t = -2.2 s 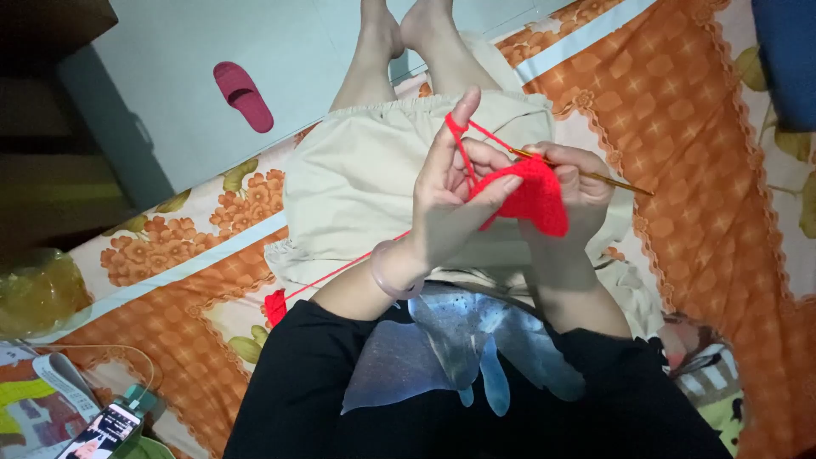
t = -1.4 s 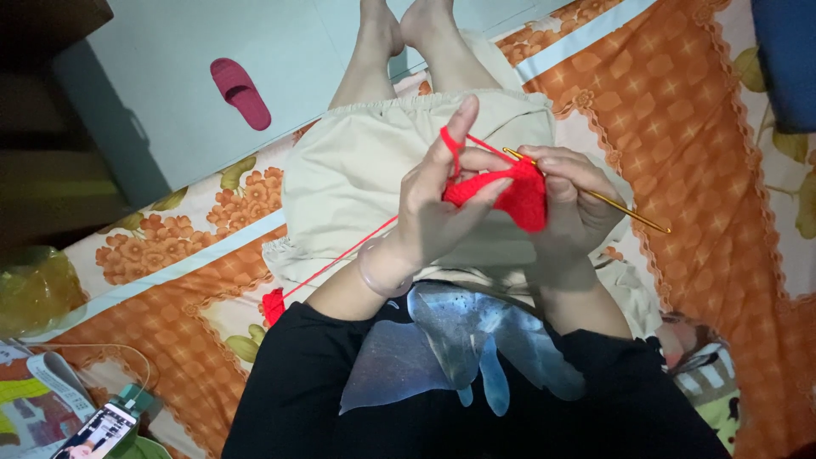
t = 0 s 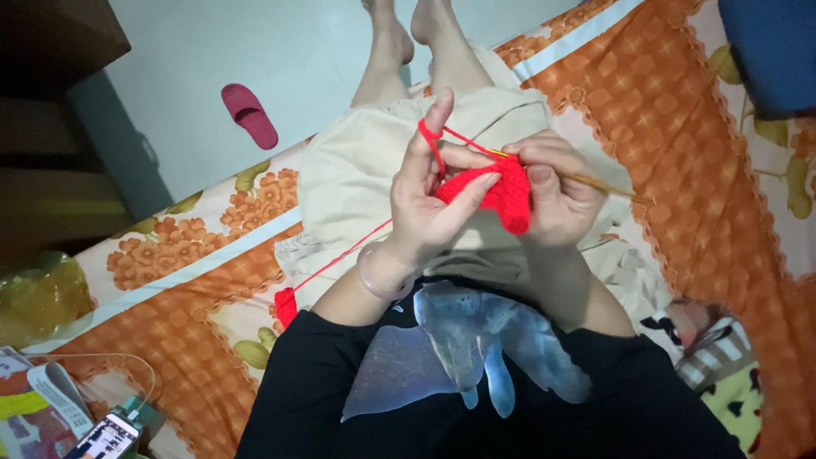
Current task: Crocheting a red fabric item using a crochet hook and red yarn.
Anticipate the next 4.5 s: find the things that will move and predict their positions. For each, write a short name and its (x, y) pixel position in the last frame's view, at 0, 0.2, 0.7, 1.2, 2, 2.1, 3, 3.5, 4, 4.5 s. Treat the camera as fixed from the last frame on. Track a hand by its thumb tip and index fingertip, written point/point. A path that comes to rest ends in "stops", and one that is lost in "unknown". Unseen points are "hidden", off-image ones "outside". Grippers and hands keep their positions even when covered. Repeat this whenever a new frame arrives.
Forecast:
red crocheted fabric piece: (500, 191) (500, 186) (468, 156) (469, 201) (455, 224) (452, 225) (477, 190) (491, 188) (491, 194) (493, 199)
gold crochet hook: (570, 176) (561, 171) (511, 134) (532, 179) (570, 190) (571, 189) (544, 171) (559, 158) (551, 158) (561, 149)
left hand: (492, 174)/(441, 99) (493, 166)/(436, 81) (469, 141)/(417, 103) (481, 185)/(435, 98) (473, 215)/(469, 103) (470, 214)/(472, 101) (481, 173)/(469, 98) (461, 183)/(463, 114) (480, 179)/(461, 102) (478, 175)/(467, 118)
right hand: (536, 166)/(522, 156) (544, 167)/(530, 154) (496, 125)/(487, 102) (504, 179)/(495, 166) (541, 194)/(518, 194) (542, 194)/(518, 195) (519, 169)/(502, 170) (538, 156)/(525, 155) (534, 156)/(519, 157) (548, 148)/(533, 157)

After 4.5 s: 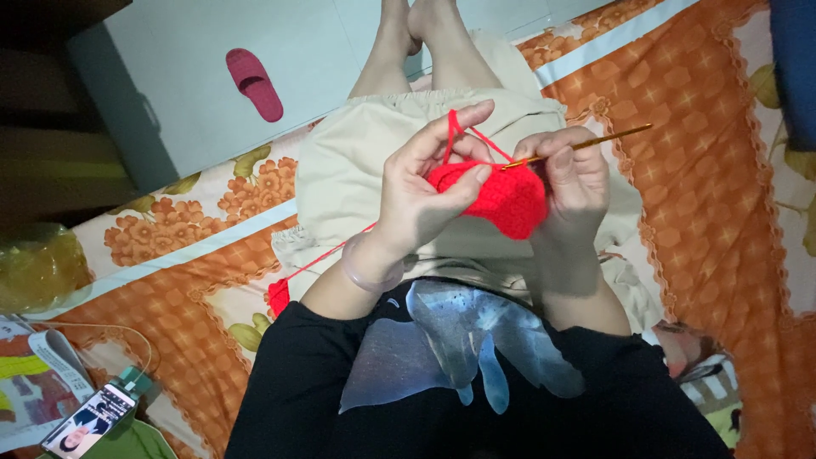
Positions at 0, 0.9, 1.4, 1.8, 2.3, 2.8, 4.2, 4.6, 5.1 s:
red crocheted fabric piece: (502, 196) (497, 190) (497, 188) (495, 196) (495, 186) (501, 185) (526, 196) (522, 166) (516, 170)
gold crochet hook: (576, 145) (576, 207) (557, 215) (587, 222) (597, 176) (576, 169) (588, 152) (585, 172) (562, 148)
left hand: (487, 170)/(479, 109) (491, 169)/(473, 105) (496, 166)/(469, 103) (490, 167)/(478, 104) (492, 160)/(488, 120) (505, 165)/(490, 108) (517, 191)/(485, 98) (515, 164)/(496, 129) (500, 157)/(463, 94)
right hand: (563, 144)/(546, 153) (530, 175)/(520, 175) (520, 173)/(521, 176) (546, 196)/(533, 187) (572, 175)/(549, 175) (544, 163)/(528, 160) (582, 150)/(560, 158) (555, 151)/(546, 137) (563, 148)/(545, 137)

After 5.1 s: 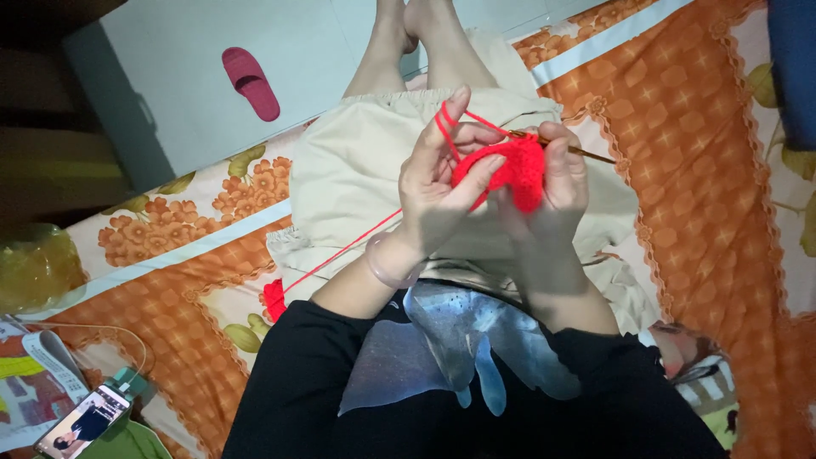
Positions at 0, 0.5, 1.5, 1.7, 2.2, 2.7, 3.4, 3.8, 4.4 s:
red crocheted fabric piece: (514, 170) (524, 164) (486, 198) (483, 206) (469, 216) (491, 180) (507, 194) (503, 196) (490, 194)
gold crochet hook: (561, 147) (547, 140) (601, 168) (600, 172) (608, 170) (568, 160) (578, 144) (581, 142) (605, 141)
left hand: (498, 156)/(460, 93) (501, 165)/(500, 145) (492, 179)/(483, 90) (490, 186)/(491, 98) (483, 195)/(511, 121) (486, 168)/(484, 97) (494, 176)/(491, 104) (492, 171)/(488, 108) (484, 169)/(489, 116)
right hand: (562, 147)/(543, 136) (547, 132)/(532, 120) (568, 162)/(548, 165) (564, 169)/(546, 169) (566, 174)/(547, 178) (546, 161)/(526, 160) (563, 146)/(546, 152) (564, 144)/(547, 152) (560, 150)/(543, 156)

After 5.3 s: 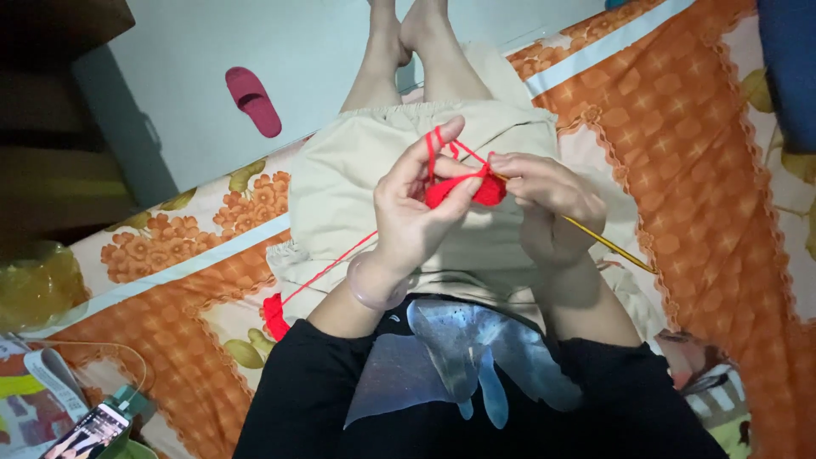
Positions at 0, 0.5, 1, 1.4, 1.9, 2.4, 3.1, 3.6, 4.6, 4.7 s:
red crocheted fabric piece: (472, 191) (472, 223) (470, 253) (459, 252) (460, 249) (455, 257) (437, 290) (504, 280) (597, 207) (603, 209)
gold crochet hook: (573, 222) (526, 251) (537, 267) (546, 272) (535, 237) (509, 234) (501, 271) (584, 244) (663, 189) (669, 193)
left hand: (479, 180)/(456, 122) (479, 213)/(446, 159) (469, 228)/(449, 170) (455, 225)/(445, 171) (449, 218)/(445, 185) (457, 245)/(452, 203) (431, 273)/(430, 241) (490, 251)/(492, 214) (616, 179)/(640, 134) (614, 186)/(639, 133)
right hand: (501, 196)/(508, 196) (488, 222)/(485, 212) (498, 257)/(491, 237) (506, 266)/(493, 248) (529, 236)/(507, 229) (491, 235)/(477, 232) (508, 139)/(501, 131) (552, 181)/(544, 174) (605, 188)/(606, 170) (609, 190)/(610, 172)

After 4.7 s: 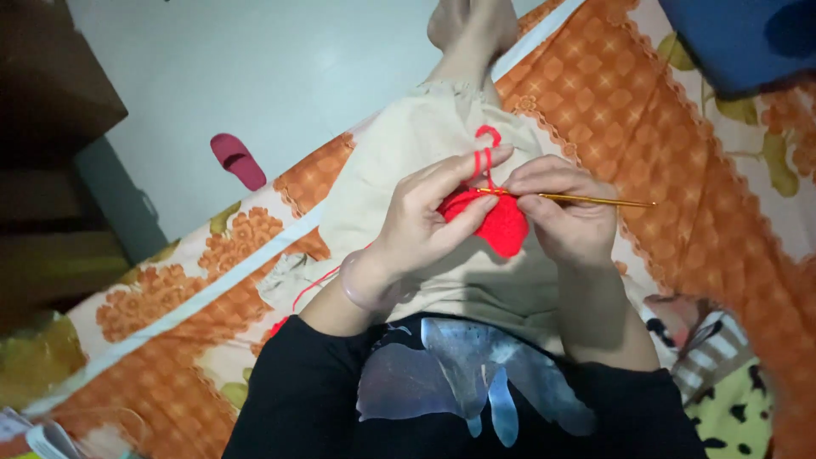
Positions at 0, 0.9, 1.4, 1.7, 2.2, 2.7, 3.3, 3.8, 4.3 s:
red crocheted fabric piece: (495, 222) (496, 216) (491, 199) (499, 203) (496, 211) (496, 214) (495, 208) (475, 220) (470, 230)
gold crochet hook: (567, 198) (558, 202) (556, 216) (571, 214) (572, 216) (556, 213) (545, 193) (558, 221) (571, 223)
left hand: (502, 200)/(504, 152) (495, 207)/(486, 158) (492, 191)/(487, 157) (479, 227)/(482, 208) (497, 209)/(488, 156) (496, 202)/(489, 157) (491, 193)/(477, 155) (483, 203)/(471, 149) (477, 214)/(481, 165)
right hand: (517, 203)/(515, 187) (517, 193)/(513, 188) (513, 187)/(511, 178) (522, 186)/(525, 184) (522, 192)/(517, 191) (521, 197)/(521, 189) (529, 188)/(522, 170) (513, 210)/(507, 201) (520, 212)/(509, 213)

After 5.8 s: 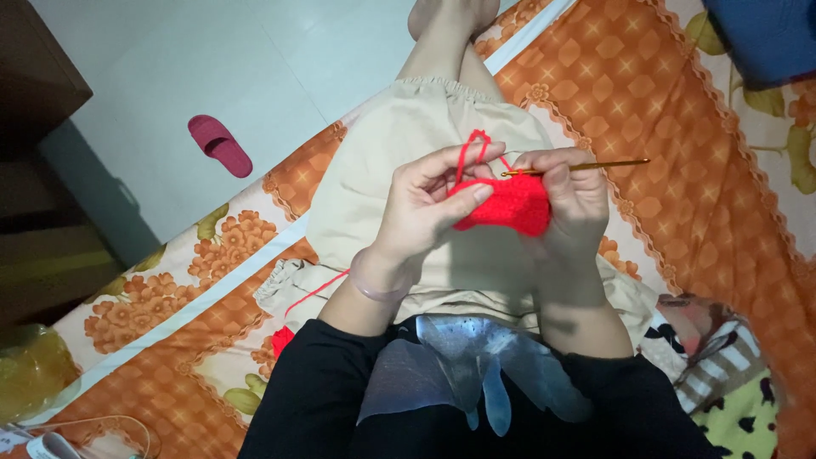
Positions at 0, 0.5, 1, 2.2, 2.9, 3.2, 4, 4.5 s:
gold crochet hook: (576, 167) (588, 157) (575, 180) (588, 161) (619, 166) (608, 197) (604, 187) (613, 206)
right hand: (561, 162)/(542, 166) (555, 159)/(541, 169) (545, 178)/(526, 177) (550, 169)/(536, 176) (548, 177)/(536, 182) (527, 180)/(516, 180) (550, 185)/(530, 181) (548, 194)/(534, 193)

